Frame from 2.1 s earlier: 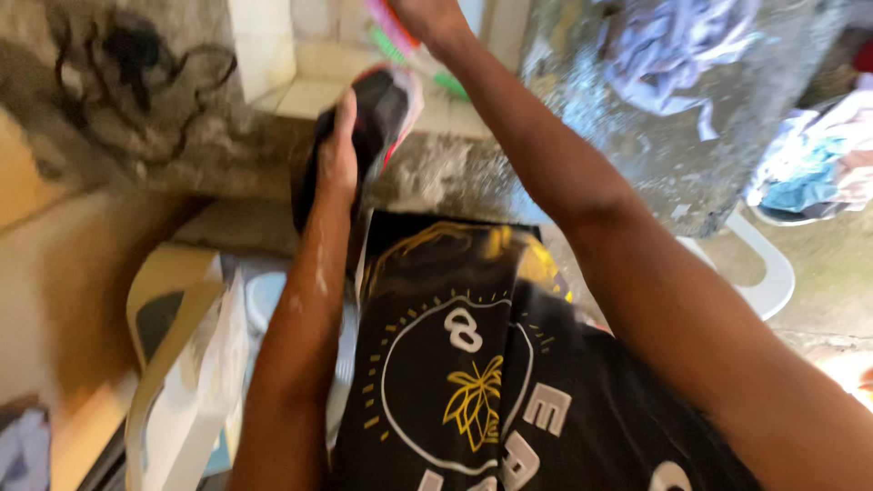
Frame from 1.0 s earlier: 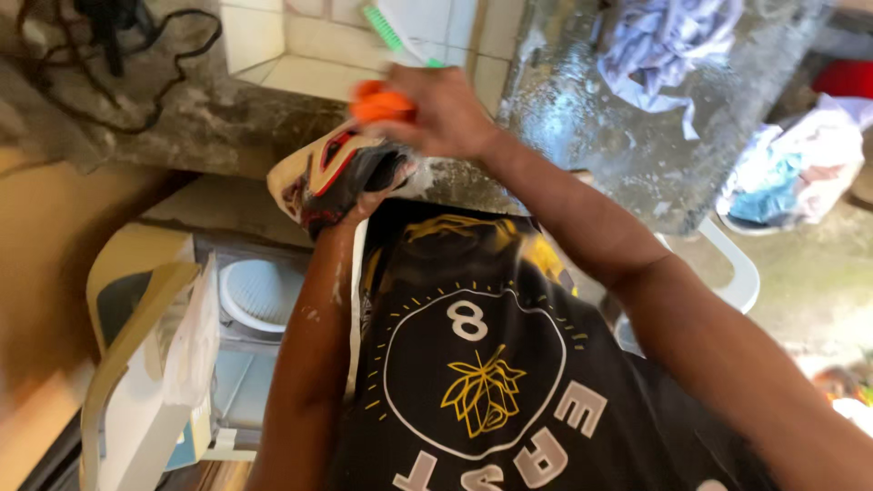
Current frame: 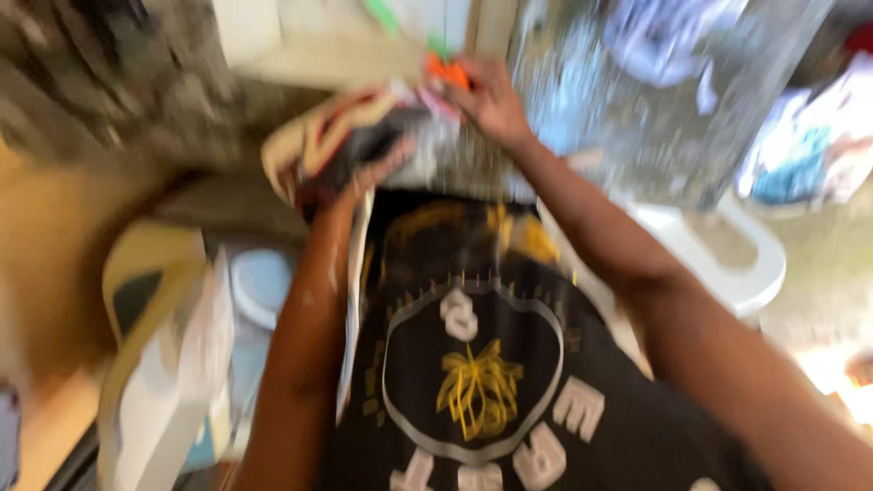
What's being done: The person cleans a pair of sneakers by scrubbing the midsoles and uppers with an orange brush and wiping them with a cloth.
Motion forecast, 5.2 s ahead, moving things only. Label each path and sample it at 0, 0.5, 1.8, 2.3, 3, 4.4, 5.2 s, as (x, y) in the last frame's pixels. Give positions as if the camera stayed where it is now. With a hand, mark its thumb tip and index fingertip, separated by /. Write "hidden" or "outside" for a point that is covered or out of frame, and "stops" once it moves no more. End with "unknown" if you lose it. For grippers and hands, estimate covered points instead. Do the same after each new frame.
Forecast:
black, red and cream sneaker: (341, 142) (355, 146) (338, 160) (361, 186) (306, 189) (315, 182) (320, 183)
orange scrub brush: (446, 74) (471, 68) hidden hidden (365, 122) (396, 67) (444, 55)
left hand: (404, 134)/(385, 107) (408, 147)/(390, 119) (424, 185)/(410, 138) (444, 190)/(412, 136) (416, 183)/(372, 132) (403, 183)/(408, 169) (411, 186)/(408, 174)
right hand: (442, 81)/(448, 66) (457, 88)/(467, 79) unknown

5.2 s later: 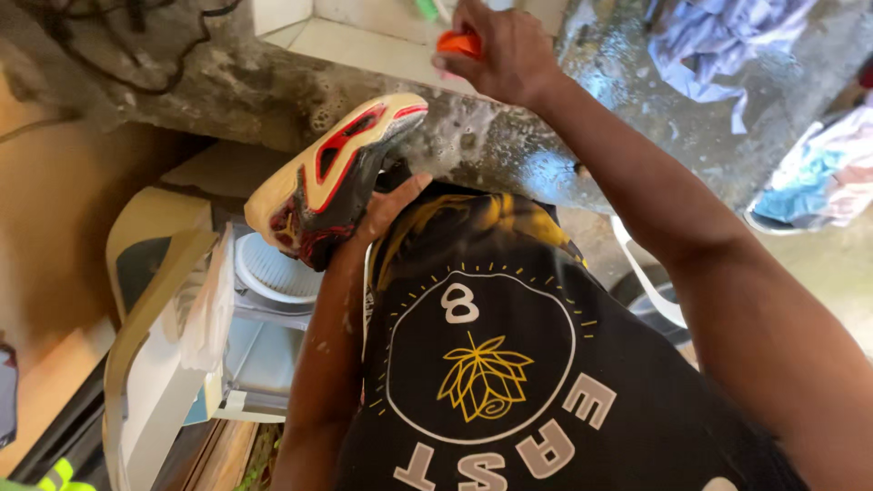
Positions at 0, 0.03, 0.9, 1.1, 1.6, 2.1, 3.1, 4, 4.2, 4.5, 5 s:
black, red and cream sneaker: (331, 175) (333, 174) (410, 149) (414, 145) (426, 141) (414, 131) (430, 130) (447, 128) (415, 116) (378, 112) (379, 108)
orange scrub brush: (460, 46) (468, 49) (763, 183) (763, 183) (763, 183) (763, 183) (763, 183) (763, 183) (763, 183) (644, 147) (637, 149)
left hand: (423, 179)/(420, 167) (424, 182)/(422, 170) (504, 219)/(507, 152) (506, 219)/(509, 155) (503, 210)/(506, 160) (499, 200)/(499, 166) (475, 200)/(478, 172) (471, 227)/(483, 180) (446, 216)/(460, 170) (411, 183)/(413, 158) (415, 164)/(418, 136)
right hand: (446, 65)/(465, 41) (458, 67)/(476, 40) (529, 168)/(542, 139) (543, 169)/(544, 143) (537, 170)/(543, 153) (525, 170)/(528, 152) (523, 196)/(524, 191) (523, 239)/(525, 227) (522, 214)/(524, 189) (566, 149)/(582, 116) (574, 132)/(584, 110)

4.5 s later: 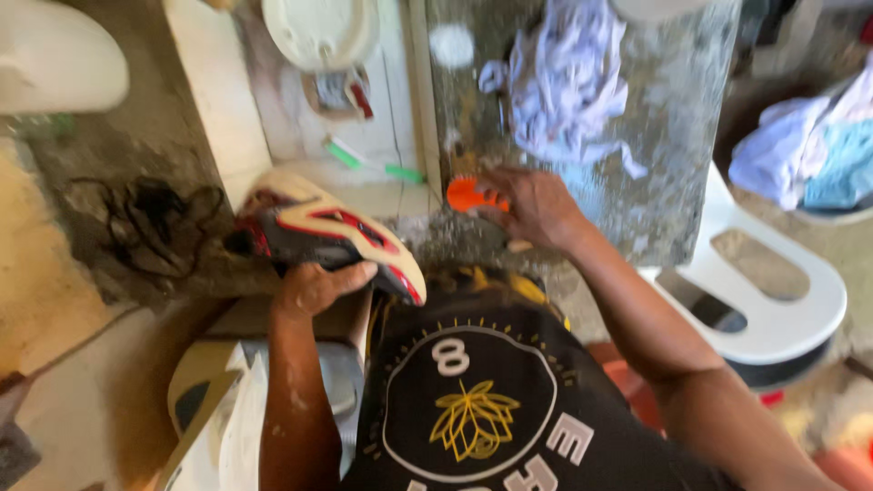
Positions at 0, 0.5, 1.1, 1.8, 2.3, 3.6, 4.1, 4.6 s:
black, red and cream sneaker: (330, 232) (333, 229) (314, 219) (323, 285) (338, 287) (337, 290) (349, 290) (363, 290)
orange scrub brush: (480, 196) (475, 199) (478, 202) (436, 200) (370, 202) (380, 171) (341, 166) (290, 160)
left hand: (368, 274)/(368, 255) (371, 260)/(370, 239) (383, 259)/(383, 241) (392, 275)/(363, 252) (399, 271)/(370, 250) (402, 275)/(375, 255) (417, 277)/(385, 257) (400, 275)/(374, 263)
right hand: (479, 214)/(484, 186) (460, 201)/(464, 183) (406, 247)/(423, 227) (441, 211)/(434, 188) (360, 228)/(357, 206) (376, 182)/(374, 156) unknown

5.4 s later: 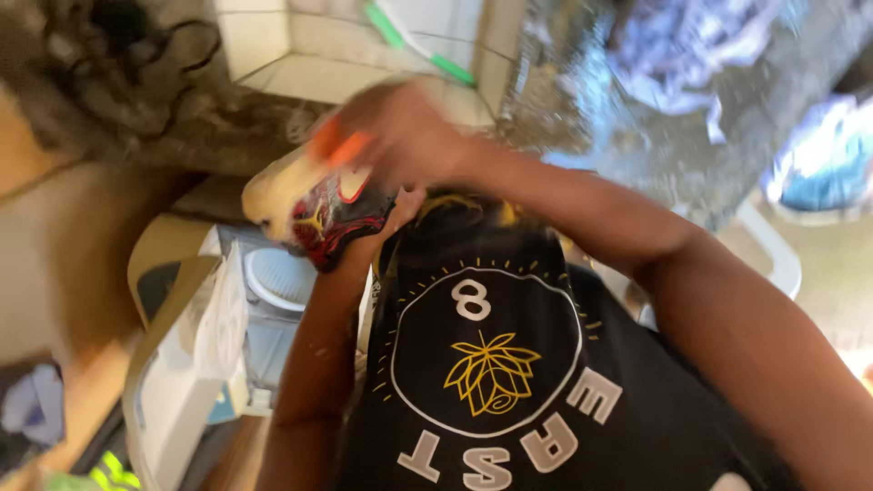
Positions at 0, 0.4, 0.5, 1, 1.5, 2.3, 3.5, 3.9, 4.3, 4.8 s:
black, red and cream sneaker: (325, 202) (309, 195) (306, 179) (287, 158) (359, 152) (338, 151) (337, 169) (336, 176) (333, 171) (312, 170)
orange scrub brush: (341, 143) (329, 135) (368, 108) (440, 61) (406, 173) (355, 179) hidden hidden (398, 84) (349, 172)
left hand: (399, 184)/(396, 161) (412, 171)/(390, 139) (406, 174)/(392, 147) (381, 190)/(370, 155) (373, 177)/(368, 143) (319, 110)/(349, 123) (317, 123)/(339, 141) (328, 104)/(333, 131) (313, 107)/(318, 112) (314, 92)/(310, 117)
right hand: (358, 176)/(347, 161) (359, 149)/(351, 130) (364, 136)/(357, 116) (431, 66)/(433, 62) (405, 196)/(403, 184) (371, 143)/(347, 140) unknown

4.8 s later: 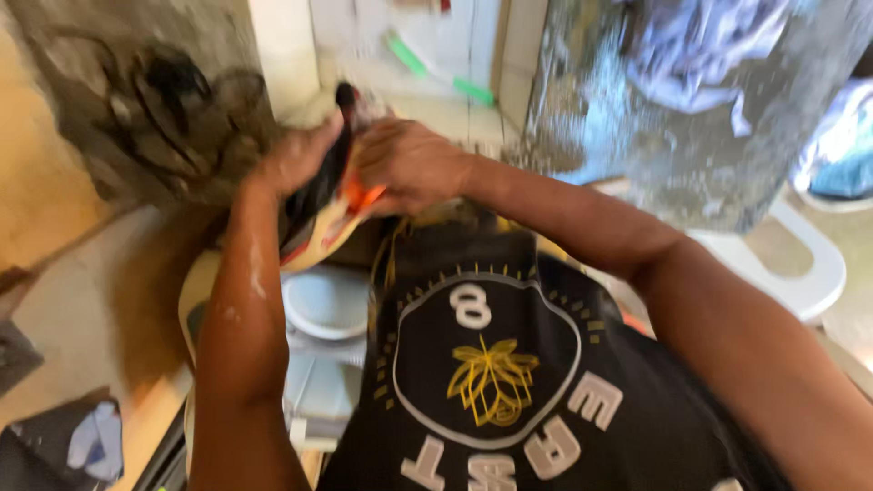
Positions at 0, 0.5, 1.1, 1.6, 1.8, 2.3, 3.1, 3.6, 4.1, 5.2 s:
black, red and cream sneaker: (331, 191) (345, 182) (346, 179) (352, 183) (357, 178) (362, 177) (376, 182) (374, 197) (378, 182) (377, 167)
orange scrub brush: (363, 190) (383, 95) (424, 72) (374, 114) (409, 96) (420, 76) (440, 118) (393, 161) (423, 96) (422, 119)
left hand: (330, 118)/(329, 142) (326, 126)/(332, 136) (332, 136)/(335, 140) (348, 125)/(350, 126) (342, 126)/(347, 127) (359, 122)/(360, 130) (339, 155)/(354, 158) (365, 145)/(371, 148) (354, 124)/(356, 132) (345, 105)/(362, 114)
right hand: (374, 191)/(372, 176) (371, 127)/(388, 111) (400, 94)/(408, 86) (375, 125)/(383, 104) (379, 120)/(387, 103) (398, 84)/(410, 90) (423, 116)/(425, 130) (392, 191)/(406, 165) (418, 117)/(415, 118) (397, 156)/(422, 134)

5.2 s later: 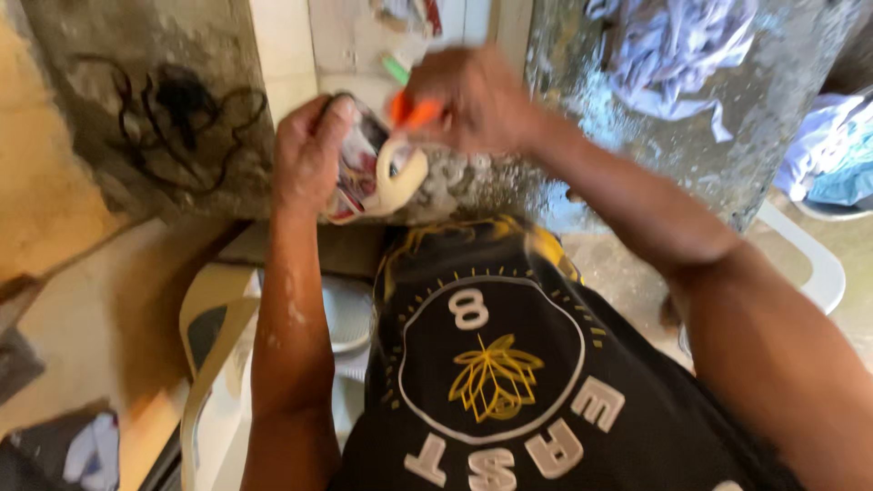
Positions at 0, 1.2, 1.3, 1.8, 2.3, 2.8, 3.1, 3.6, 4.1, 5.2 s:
black, red and cream sneaker: (374, 164) (378, 180) (382, 172) (383, 187) (368, 189) (394, 178) (396, 176) (401, 190) (387, 174) (384, 153)
orange scrub brush: (415, 113) (420, 20) (419, 83) (405, 142) (393, 169) (429, 97) (426, 102) (407, 154) (428, 105) (398, 179)
left hand: (341, 104)/(359, 113) (377, 105)/(370, 136) (390, 92)/(389, 125) (383, 105)/(400, 119) (358, 86)/(400, 134) (377, 147)/(393, 146) (355, 124)/(378, 142) (394, 147)/(383, 141) (340, 133)/(363, 156) (375, 101)/(384, 128)
right hand: (391, 149)/(415, 128) (441, 36)/(436, 26) (422, 115)/(413, 105) (393, 168)/(395, 155) (398, 196)/(387, 186) (423, 102)/(443, 117) (412, 112)/(444, 114) (394, 181)/(400, 163) (418, 124)/(438, 125) (385, 241)/(396, 210)

